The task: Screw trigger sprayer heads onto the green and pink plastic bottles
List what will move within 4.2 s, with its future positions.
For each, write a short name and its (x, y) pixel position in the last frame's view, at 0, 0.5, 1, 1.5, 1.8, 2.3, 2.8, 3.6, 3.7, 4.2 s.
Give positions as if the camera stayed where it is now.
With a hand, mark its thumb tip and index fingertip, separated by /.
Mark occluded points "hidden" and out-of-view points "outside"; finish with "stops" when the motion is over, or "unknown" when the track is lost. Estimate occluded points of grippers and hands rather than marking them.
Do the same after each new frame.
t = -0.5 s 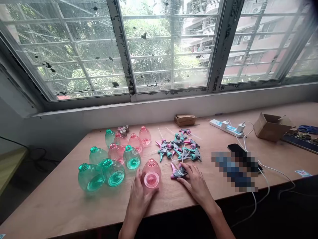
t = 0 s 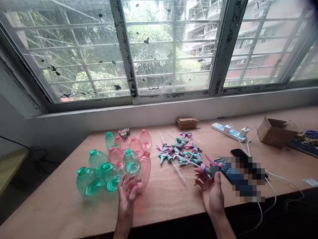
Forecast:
translucent pink plastic bottle: (142, 173) (143, 181) (156, 186) (161, 186) (160, 186) (160, 185) (160, 187) (164, 186) (162, 188) (160, 188)
pink and grey trigger sprayer head: (211, 170) (204, 173) (190, 182) (190, 180) (191, 185) (191, 183) (190, 184) (193, 183) (192, 185) (191, 186)
left hand: (134, 183)/(126, 172) (126, 183)/(133, 174) (142, 185)/(142, 173) (160, 198)/(148, 173) (158, 194)/(145, 171) (160, 193)/(149, 173) (161, 193)/(150, 173) (162, 198)/(148, 173) (161, 196)/(150, 174) (160, 195)/(150, 173)
right hand: (216, 171)/(201, 168) (208, 171)/(200, 176) (182, 185)/(181, 180) (179, 181)/(179, 180) (177, 189)/(178, 183) (178, 185)/(179, 182) (177, 189)/(179, 184) (179, 186)/(180, 186) (178, 188)/(179, 187) (177, 190)/(179, 184)

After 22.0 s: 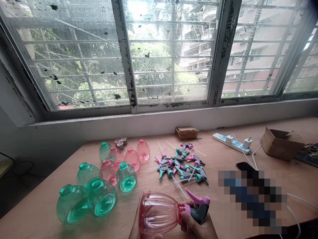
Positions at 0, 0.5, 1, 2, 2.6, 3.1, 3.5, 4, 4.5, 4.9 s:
pink and grey trigger sprayer head: (199, 210) (196, 210) (193, 200) stops
right hand: (184, 211)/(182, 209) (181, 207)/(179, 207) (179, 200)/(177, 204) (179, 202)/(179, 207) (179, 201)/(178, 204) stops

